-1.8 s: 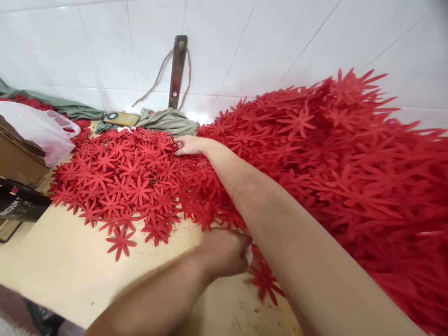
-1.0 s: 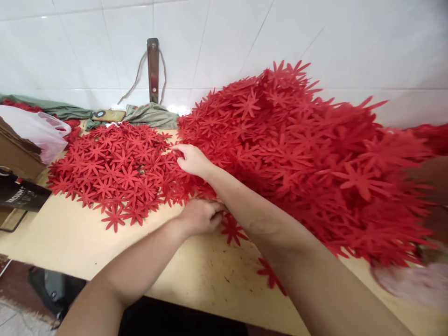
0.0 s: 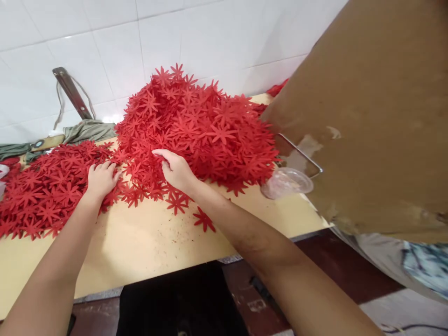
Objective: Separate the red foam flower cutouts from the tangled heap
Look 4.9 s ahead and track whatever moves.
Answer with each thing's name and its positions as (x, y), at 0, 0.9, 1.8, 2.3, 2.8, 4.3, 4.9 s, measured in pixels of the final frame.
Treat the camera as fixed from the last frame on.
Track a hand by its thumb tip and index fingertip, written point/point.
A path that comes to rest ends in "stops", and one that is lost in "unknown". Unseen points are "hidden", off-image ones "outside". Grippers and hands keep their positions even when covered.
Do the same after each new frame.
stack of red foam flower cutouts: hidden (160, 191) (139, 195) (166, 203) (180, 195) hidden hidden
left hand: (122, 172)/(120, 166) (147, 171)/(161, 171) (134, 177)/(139, 174) (162, 184)/(167, 184) (169, 183)/(178, 183) unknown
right hand: (164, 164)/(151, 154) (161, 172)/(157, 180) (150, 186)/(147, 167) (290, 181)/(282, 184) (283, 178)/(276, 182) (153, 198)/(146, 173) (147, 217)/(139, 182)

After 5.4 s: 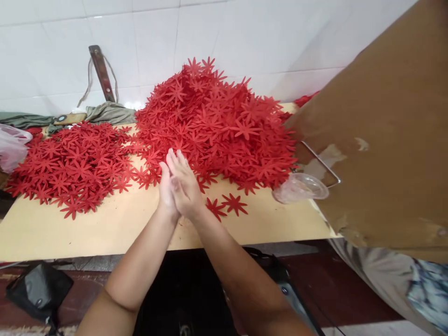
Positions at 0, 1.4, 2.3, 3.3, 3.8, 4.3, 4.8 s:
stack of red foam flower cutouts: hidden (184, 172) (203, 179) (183, 177) (182, 174) (198, 192) (190, 176)
left hand: (162, 165)/(178, 152) (179, 176)/(178, 171) (165, 189)/(171, 186) (180, 175)/(175, 174) (176, 173)/(175, 172) (194, 196)/(199, 199) (185, 176)/(186, 175)
right hand: (169, 178)/(163, 155) (180, 178)/(183, 172) (197, 174)/(202, 177) (188, 175)/(192, 178) (192, 177)/(191, 168) (208, 190)/(197, 186) (203, 177)/(201, 174)

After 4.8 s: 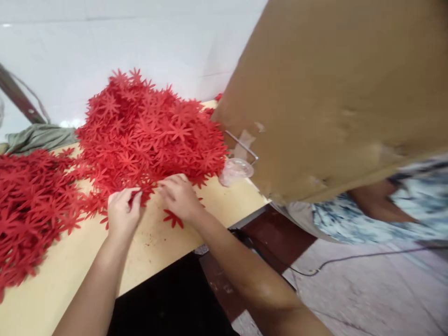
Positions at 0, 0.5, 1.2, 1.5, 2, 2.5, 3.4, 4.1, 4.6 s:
stack of red foam flower cutouts: (146, 191) (138, 196) (148, 179) (145, 181) (154, 170) (153, 178) (149, 180) (155, 179) (149, 179)
left hand: (140, 193)/(141, 191) (134, 186)/(134, 195) (132, 190)/(129, 196) (129, 188)/(126, 200) (134, 186)/(132, 191) (148, 180)/(146, 174) (125, 182)/(120, 186) (153, 182)/(151, 184) (144, 177)/(142, 180)
right hand: (158, 189)/(156, 186) (135, 192)/(141, 199) (140, 176)/(148, 178) (137, 182)/(143, 188) (148, 172)/(152, 173) (151, 179)/(162, 188) (153, 180)/(155, 184) (154, 173)/(166, 178) (153, 178)/(152, 172)

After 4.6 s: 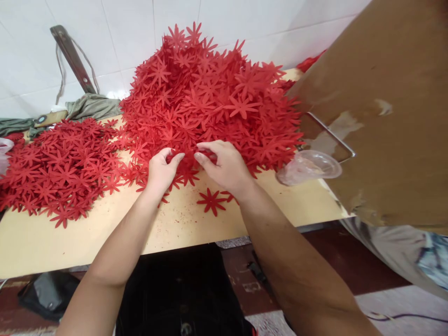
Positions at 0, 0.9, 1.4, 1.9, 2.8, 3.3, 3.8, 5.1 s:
stack of red foam flower cutouts: (189, 156) (191, 154) (207, 145) (187, 161) (203, 155) (193, 160) (223, 148) (194, 157)
left hand: (184, 153)/(180, 156) (187, 154)/(176, 165) (184, 160)/(182, 162) (189, 156)/(181, 169) (179, 160)/(177, 149) (194, 163)/(192, 161) (175, 156)/(171, 156) (186, 157)/(180, 162)
right hand: (193, 156)/(193, 149) (191, 152)/(190, 149) (206, 145)/(205, 145) (182, 163)/(184, 161) (203, 152)/(208, 155) (194, 155)/(206, 171) (219, 146)/(223, 150) (203, 149)/(205, 153)

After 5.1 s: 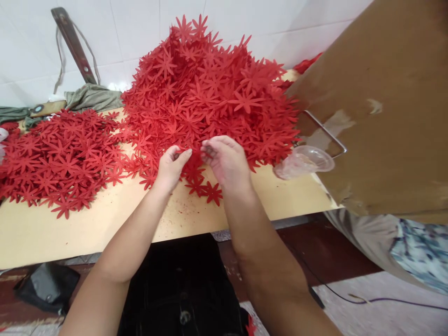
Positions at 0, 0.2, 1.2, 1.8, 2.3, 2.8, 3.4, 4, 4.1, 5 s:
stack of red foam flower cutouts: (199, 149) (192, 150) (191, 154) (195, 146) (214, 131) (201, 141) hidden hidden hidden hidden
small bunch of red foam flower cutouts: hidden hidden hidden hidden hidden hidden (159, 186) (152, 182) (148, 180) (159, 164)
left hand: (192, 148)/(186, 154) (192, 152)/(185, 153) (200, 153)/(189, 162) (193, 144)/(190, 156) (175, 146)/(172, 146) (175, 144)/(174, 155) (154, 137)/(159, 133) (145, 187)/(153, 184) (140, 182)/(144, 183) (160, 166)/(155, 161)
right hand: (209, 141)/(211, 145) (206, 140)/(202, 147) (192, 155)/(190, 149) (194, 140)/(199, 142) (220, 133)/(227, 129) (206, 142)/(209, 132) (177, 167)/(173, 163) (160, 183)/(154, 183) (163, 181)/(155, 181) (181, 157)/(181, 154)

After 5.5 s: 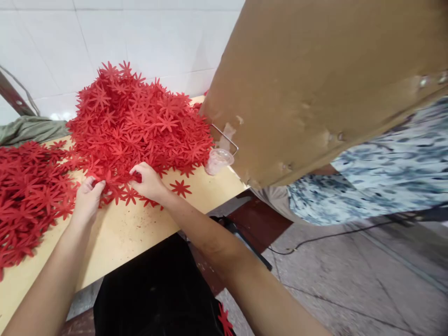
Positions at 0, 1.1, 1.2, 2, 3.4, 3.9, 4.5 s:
small bunch of red foam flower cutouts: (112, 185) (105, 183) (106, 185) (133, 167) (126, 169) (151, 162) (130, 177)
left hand: (109, 181)/(104, 180) (110, 182)/(105, 185) (110, 183)/(106, 183) (111, 164)/(100, 153) (125, 168)/(123, 178) (96, 162)/(91, 171) (104, 165)/(97, 180)
right hand: (132, 181)/(129, 178) (109, 188)/(115, 180) (108, 188)/(115, 183) (133, 168)/(141, 167) (128, 164)/(137, 169) (149, 158)/(158, 162) (126, 178)/(123, 175)

